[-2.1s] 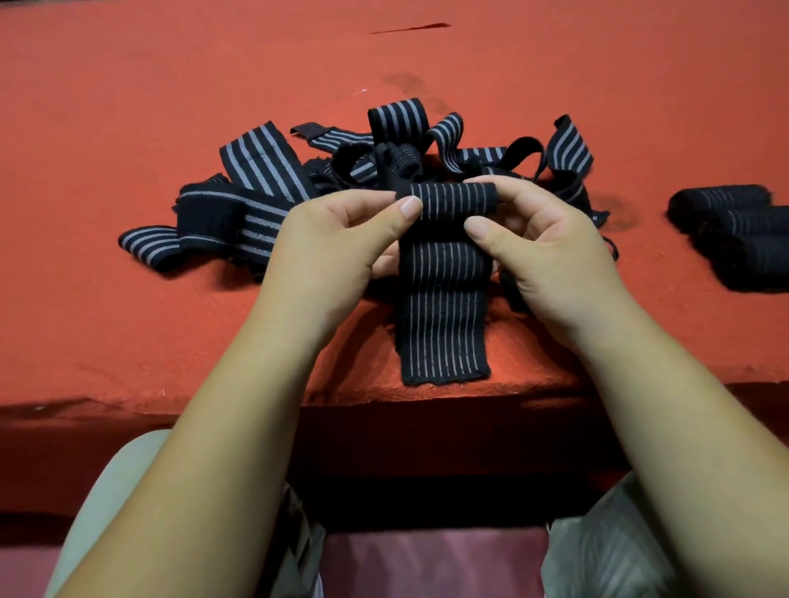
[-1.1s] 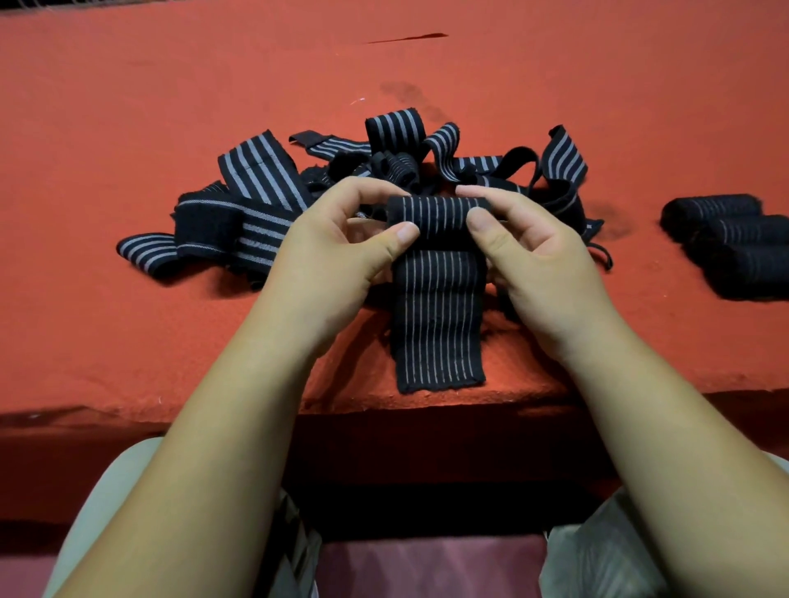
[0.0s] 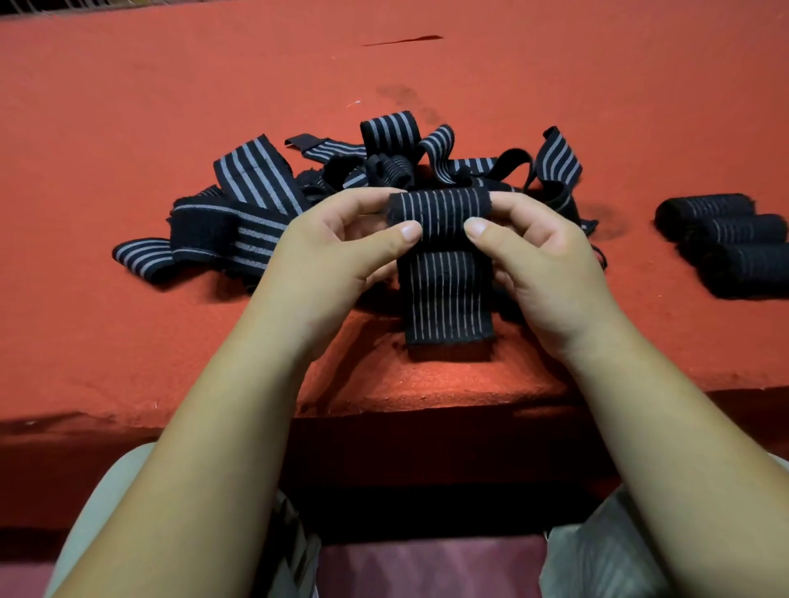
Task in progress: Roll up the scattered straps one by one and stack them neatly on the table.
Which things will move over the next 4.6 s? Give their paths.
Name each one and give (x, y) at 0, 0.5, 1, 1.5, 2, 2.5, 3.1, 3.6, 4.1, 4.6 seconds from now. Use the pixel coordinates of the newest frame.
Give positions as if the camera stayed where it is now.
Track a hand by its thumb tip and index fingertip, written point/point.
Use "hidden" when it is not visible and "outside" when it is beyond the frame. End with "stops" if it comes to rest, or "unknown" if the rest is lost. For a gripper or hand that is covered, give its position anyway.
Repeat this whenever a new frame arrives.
black strap with thin pinstripes: (444, 244) (448, 246) (451, 237) (449, 230) (452, 227) (462, 222) (529, 245) (653, 267) (695, 291) (694, 292)
left hand: (408, 233)/(408, 207) (410, 218)/(414, 220) (421, 226)/(408, 214) (424, 242)/(409, 210) (442, 258)/(411, 219) (438, 243)/(427, 216) (546, 264)/(525, 228) (711, 291)/(675, 266) (759, 306)/(722, 287) (771, 296)/(732, 282)
right hand: (475, 228)/(465, 207) (476, 227)/(466, 206) (479, 227)/(465, 207) (479, 229)/(464, 206) (481, 231)/(455, 214) (492, 231)/(482, 200) (600, 236)/(590, 209) (784, 249)/(767, 237) outside outside

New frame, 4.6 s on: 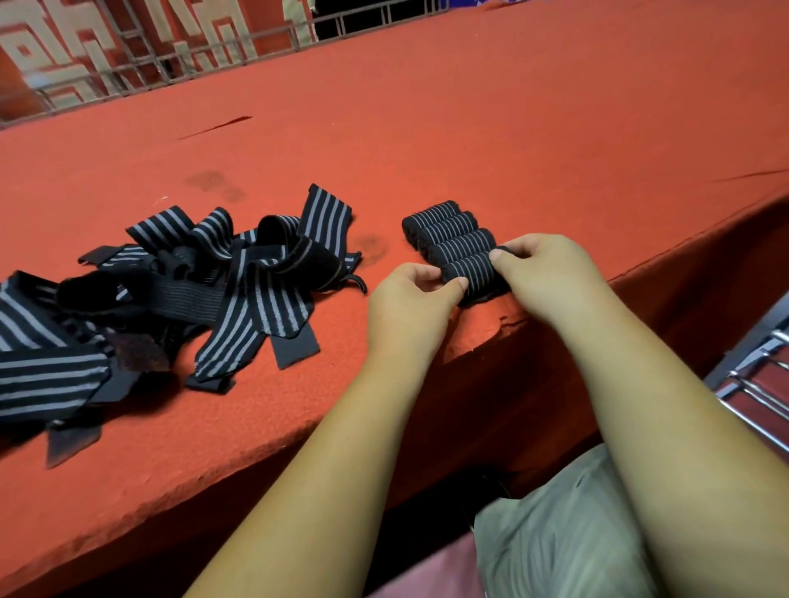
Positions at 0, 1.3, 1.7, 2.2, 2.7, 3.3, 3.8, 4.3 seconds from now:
black strap with thin pinstripes: (476, 276) (516, 266) stops
black strap with thin pinstripes: (181, 300) (181, 300) (181, 300) (178, 298) (135, 268) (180, 283) (241, 286) (188, 315)
left hand: (462, 278)/(443, 275) (205, 334)/(210, 328) (104, 365)/(110, 343) (132, 372)/(138, 345) (129, 373)/(137, 351) (159, 334)/(135, 313) (162, 320)/(156, 334) (137, 324)/(146, 333)
right hand: (498, 250)/(490, 256) (262, 277)/(252, 286) (187, 313)/(170, 315) (217, 327)/(216, 324) (188, 275)/(157, 244) (233, 251)/(222, 253) (315, 246)/(310, 257) (170, 366)/(213, 329)

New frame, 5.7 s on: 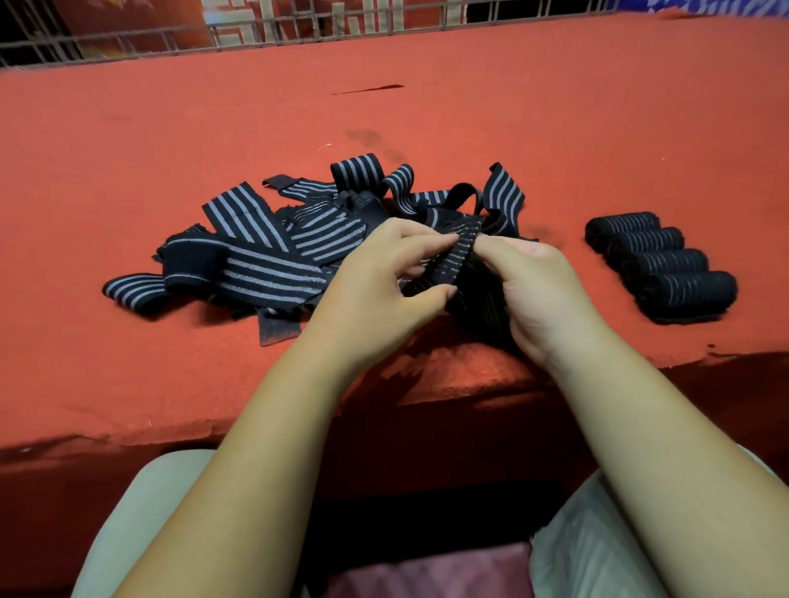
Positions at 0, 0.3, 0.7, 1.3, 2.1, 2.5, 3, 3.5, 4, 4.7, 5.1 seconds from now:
black strap with thin pinstripes: (466, 274) (450, 289) (414, 322) (429, 309) (439, 325) (437, 328) (380, 347) (380, 338) (435, 305) (511, 317) (507, 327)
black strap with wide grey stripes: (219, 269) (219, 269) (219, 269) (219, 269) (219, 269) (214, 269) (197, 269) (167, 290) (179, 290) (217, 290) (205, 287)
left hand: (445, 290)/(455, 240) (418, 253)/(429, 247) (339, 212)/(350, 230) (363, 237)/(372, 270) (353, 283)/(354, 273) (325, 254)/(332, 251) (299, 263)/(304, 256) (261, 247)/(269, 248) (252, 235)/(259, 235) (374, 324)/(381, 292) (393, 255)/(401, 252)
right hand: (469, 246)/(446, 249) (451, 264)/(435, 257) (434, 274)/(436, 292) (425, 262)/(416, 268) (425, 260)/(425, 267) (415, 262)/(406, 259) (332, 292)/(323, 293) (355, 295)/(376, 299) (456, 265)/(465, 282) (571, 257)/(559, 276) (550, 272)/(526, 273)

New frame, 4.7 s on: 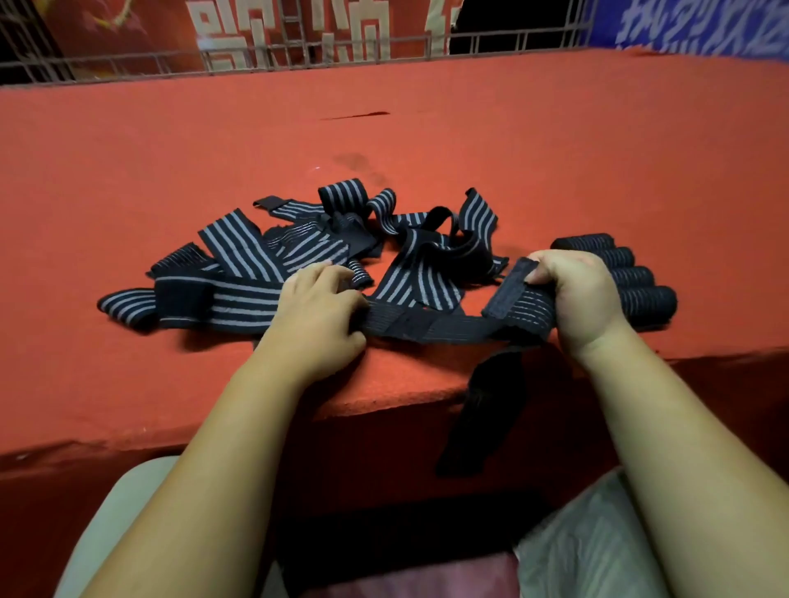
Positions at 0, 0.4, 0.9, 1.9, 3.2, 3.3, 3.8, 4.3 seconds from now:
black strap with thin pinstripes: (481, 327) (477, 336) (429, 356) (366, 379) (356, 386) (355, 388) (357, 383) (349, 370)
left hand: (360, 335)/(366, 306) (376, 271)/(384, 269) (394, 287)/(397, 275) (307, 261)/(298, 264) (320, 291)/(348, 290) (320, 293)/(350, 292) (327, 298)/(357, 300) (317, 295)/(331, 274)
right hand: (530, 274)/(523, 291) (514, 287)/(493, 288) (423, 315)/(407, 311) (386, 333)/(372, 335) (377, 323)/(373, 346) (376, 323)/(373, 348) (378, 323)/(378, 349) (363, 319)/(370, 324)

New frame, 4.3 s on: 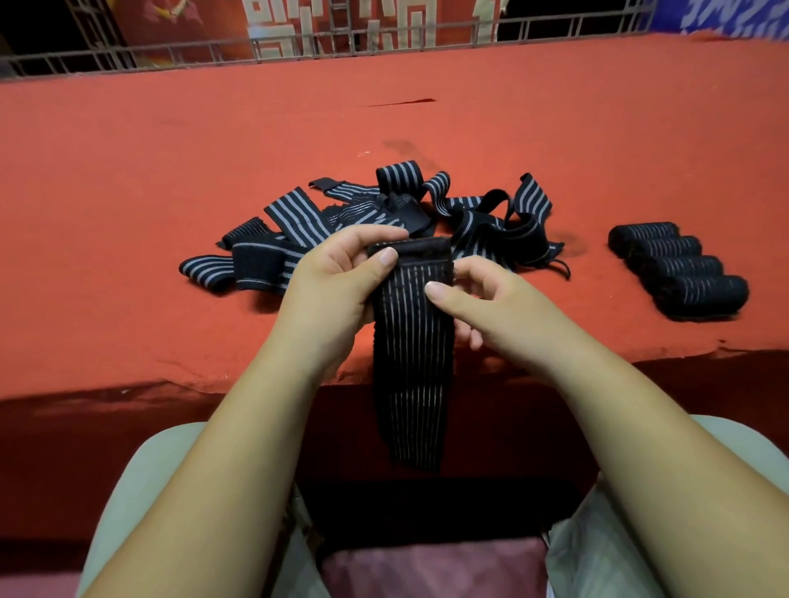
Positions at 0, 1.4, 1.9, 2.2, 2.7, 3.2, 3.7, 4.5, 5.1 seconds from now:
black strap with thin pinstripes: (414, 333) (438, 330) (449, 327) (447, 328) (449, 327) (452, 321) (443, 322) stops
left hand: (388, 262)/(403, 242) (417, 248)/(418, 245) (421, 246)/(429, 240) (421, 266)/(429, 255) (421, 269)/(430, 252) (423, 258)/(437, 255) (426, 268)/(428, 254) (417, 264)/(422, 258) (423, 273)/(429, 255)
right hand: (431, 285)/(434, 292) (465, 263)/(454, 260) (477, 264)/(465, 259) (476, 267)/(459, 266) (468, 268)/(462, 256) (472, 268)/(462, 249) (469, 264)/(460, 257) (469, 275)/(461, 254) (470, 276)/(460, 253)

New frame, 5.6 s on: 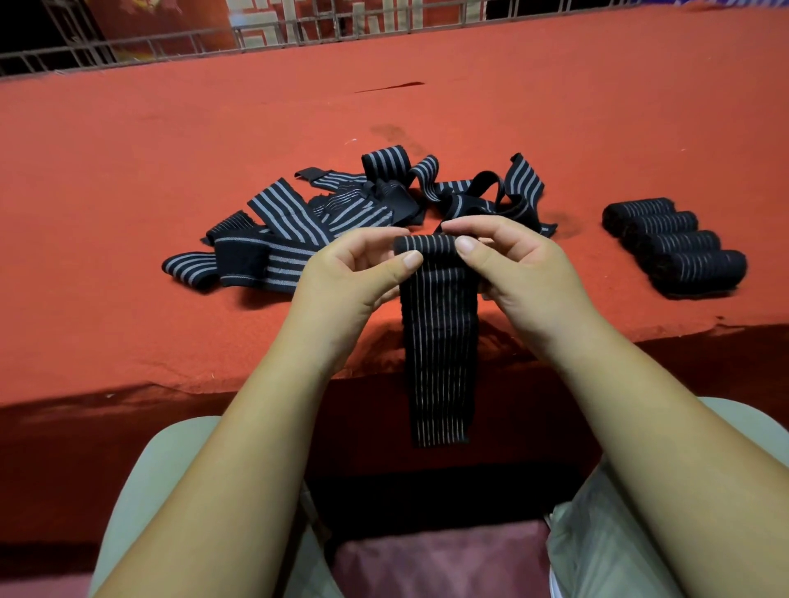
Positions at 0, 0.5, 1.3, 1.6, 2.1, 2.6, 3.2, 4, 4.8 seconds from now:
black strap with thin pinstripes: (439, 308) (439, 305) (436, 299) (440, 298) (437, 296) (442, 301) (443, 292) (438, 283) (438, 279)
left hand: (411, 262)/(408, 241) (406, 264)/(406, 239) (399, 251)/(402, 238) (406, 258)/(403, 240) (403, 268)/(401, 237) (411, 278)/(405, 247) (403, 249)/(425, 253) (404, 246)/(406, 241) (404, 262)/(401, 240)
right hand: (464, 246)/(449, 233) (461, 258)/(450, 235) (453, 252)/(446, 227) (462, 246)/(445, 236) (457, 257)/(448, 226) (462, 240)/(445, 245) (465, 261)/(455, 231) (456, 267)/(452, 231) (452, 258)/(446, 227)

